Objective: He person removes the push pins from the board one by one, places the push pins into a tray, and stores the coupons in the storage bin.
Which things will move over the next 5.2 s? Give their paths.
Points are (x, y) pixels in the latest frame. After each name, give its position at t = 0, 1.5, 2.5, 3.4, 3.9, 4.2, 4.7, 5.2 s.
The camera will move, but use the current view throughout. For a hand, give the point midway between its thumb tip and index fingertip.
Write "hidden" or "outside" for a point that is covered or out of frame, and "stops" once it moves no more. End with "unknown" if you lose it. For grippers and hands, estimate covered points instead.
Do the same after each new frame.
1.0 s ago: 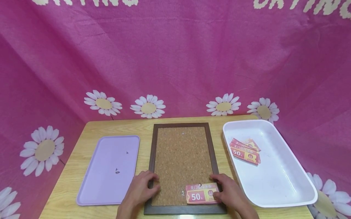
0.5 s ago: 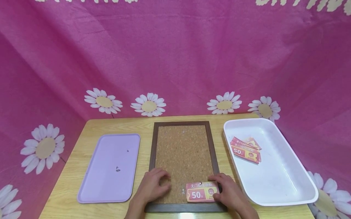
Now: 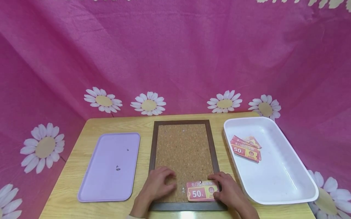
left hand: (178, 177) (197, 178) (203, 179) stops

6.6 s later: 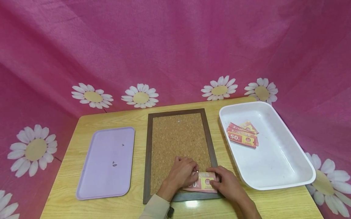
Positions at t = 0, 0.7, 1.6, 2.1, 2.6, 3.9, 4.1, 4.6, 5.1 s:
red and yellow coupon: (200, 182) (200, 182) (202, 180) (203, 177) (205, 169) (219, 148) (224, 144) (231, 138) (238, 134)
small metal push pin: (197, 172) (196, 172) (189, 169) (183, 167) (178, 166) (150, 160) (142, 160) (123, 164) (113, 167)
left hand: (197, 168) (196, 169) (191, 167) (186, 165) (180, 163) (153, 158) (145, 158) (127, 160) (116, 164)
right hand: (208, 173) (210, 174) (210, 169) (212, 166) (214, 159) (228, 143) (233, 138) (240, 132) (247, 128)

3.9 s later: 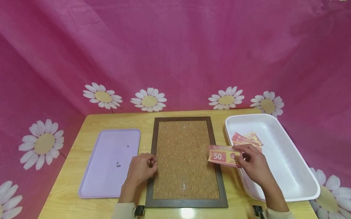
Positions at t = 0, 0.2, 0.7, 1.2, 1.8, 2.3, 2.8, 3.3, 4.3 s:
red and yellow coupon: (225, 156) (230, 151) (237, 147) (244, 143) (246, 138) (247, 138) (249, 140) (246, 146) (245, 146)
small metal push pin: (155, 163) (147, 163) (128, 165) (117, 167) (113, 164) (113, 163) (116, 164) (117, 165) (118, 167)
left hand: (158, 161) (150, 160) (131, 162) (121, 164) (117, 160) (117, 159) (119, 160) (120, 161) (122, 162)
right hand: (234, 151) (239, 146) (247, 141) (253, 138) (257, 135) (257, 136) (259, 138) (255, 143) (253, 146)

